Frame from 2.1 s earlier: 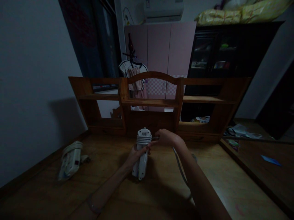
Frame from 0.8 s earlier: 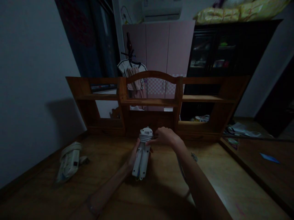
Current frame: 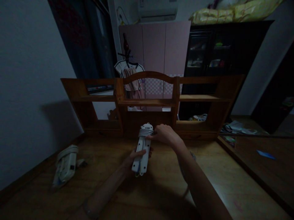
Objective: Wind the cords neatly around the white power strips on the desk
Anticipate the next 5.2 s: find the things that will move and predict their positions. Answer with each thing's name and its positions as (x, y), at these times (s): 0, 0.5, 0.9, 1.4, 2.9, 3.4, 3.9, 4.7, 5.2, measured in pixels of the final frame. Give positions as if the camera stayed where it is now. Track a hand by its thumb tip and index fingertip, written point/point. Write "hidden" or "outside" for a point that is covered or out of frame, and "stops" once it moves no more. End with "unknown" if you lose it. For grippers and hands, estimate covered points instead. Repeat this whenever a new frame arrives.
white power strip with grey cord: (143, 149) (143, 149) (140, 147) (135, 144) (140, 149) (143, 165) (142, 151) (139, 148) (136, 142)
left hand: (146, 151)/(149, 148) (147, 151)/(147, 147) (142, 150)/(146, 147) (135, 144)/(139, 140) (144, 147)/(142, 141) unknown
right hand: (146, 137)/(157, 135) (145, 138)/(156, 137) (148, 135)/(156, 138) (153, 135)/(155, 140) (156, 134)/(156, 136) (134, 154)/(138, 154) (146, 134)/(147, 122) (146, 132)/(145, 122) (134, 163)/(127, 159)

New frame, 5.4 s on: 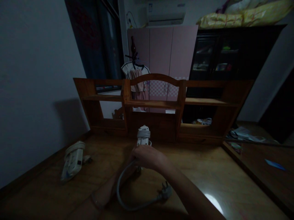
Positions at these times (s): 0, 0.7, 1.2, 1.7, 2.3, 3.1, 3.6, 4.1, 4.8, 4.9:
white power strip with grey cord: (143, 142) (156, 159) (164, 162) (148, 152) (142, 145) (135, 141) (145, 148) (167, 164) (155, 154) (154, 153)
right hand: (137, 161)/(135, 159) (141, 141)/(144, 144) (156, 142)/(151, 134) (152, 141)/(154, 146) (148, 137)/(153, 141) (163, 135)/(165, 138) (157, 143)/(160, 146) (154, 147)/(157, 144) (163, 145)/(165, 148) (163, 145)/(164, 148)

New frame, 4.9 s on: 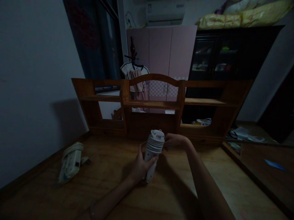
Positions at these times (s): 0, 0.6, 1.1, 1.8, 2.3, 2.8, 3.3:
white power strip with grey cord: (153, 154) (144, 150) (142, 147) (141, 148) (138, 146) (149, 146) (207, 156)
left hand: (156, 156)/(149, 146) (146, 148)/(145, 149) (144, 146)/(143, 143) (144, 145)/(145, 146) (136, 141)/(141, 141) (143, 147)/(152, 148) (151, 152)/(151, 142)
right hand: (162, 146)/(163, 149) (147, 146)/(157, 150) (144, 142)/(154, 149) (151, 142)/(148, 136) (139, 139)/(140, 132) (145, 146)/(156, 132) (200, 153)/(211, 144)

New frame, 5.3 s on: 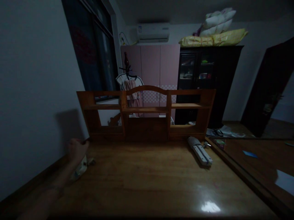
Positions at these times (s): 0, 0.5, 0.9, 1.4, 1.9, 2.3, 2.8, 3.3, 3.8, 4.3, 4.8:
off-white power strip with cream cord: (80, 166) (105, 163) (126, 160) (155, 157) (156, 162) (153, 158) (149, 153) (150, 152) (157, 162) (148, 149) (144, 145)

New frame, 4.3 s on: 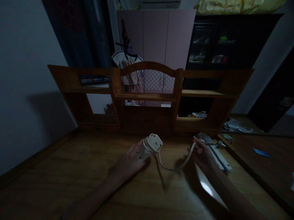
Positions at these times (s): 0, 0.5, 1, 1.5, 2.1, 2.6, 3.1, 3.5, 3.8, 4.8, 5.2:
off-white power strip with cream cord: (147, 149) (141, 145) (157, 160) (149, 150) (141, 143) (144, 149) (165, 186) (162, 179) (154, 157) (132, 144) (146, 147)
left hand: (146, 158)/(144, 140) (145, 154)/(136, 139) (150, 171)/(152, 150) (148, 160)/(145, 141) (145, 152)/(138, 140) (145, 160)/(139, 144) (150, 178)/(159, 174) (150, 179)/(160, 167) (147, 168)/(149, 150) (138, 146)/(131, 138) (145, 159)/(138, 140)
right hand: (195, 139)/(197, 140) (183, 147)/(183, 134) (187, 140)/(186, 136) (200, 135)/(195, 134) (191, 138)/(185, 141) (185, 141)/(183, 145) (190, 140)/(192, 147) (203, 132)/(197, 132) (208, 131)/(198, 131) (179, 147)/(177, 148) (182, 146)/(179, 148)

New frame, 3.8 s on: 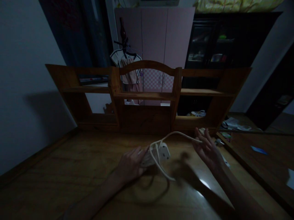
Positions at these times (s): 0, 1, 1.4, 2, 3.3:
off-white power strip with cream cord: (154, 155) (132, 142) (145, 146) (149, 148) (150, 148)
left hand: (147, 166)/(149, 148) (138, 145)/(131, 137) (145, 157)/(138, 139) (146, 160)/(142, 141) (147, 160)/(145, 140)
right hand: (207, 129)/(197, 130) (178, 145)/(176, 146) (181, 144)/(178, 147) (181, 141)/(176, 140) (155, 131)/(154, 129)

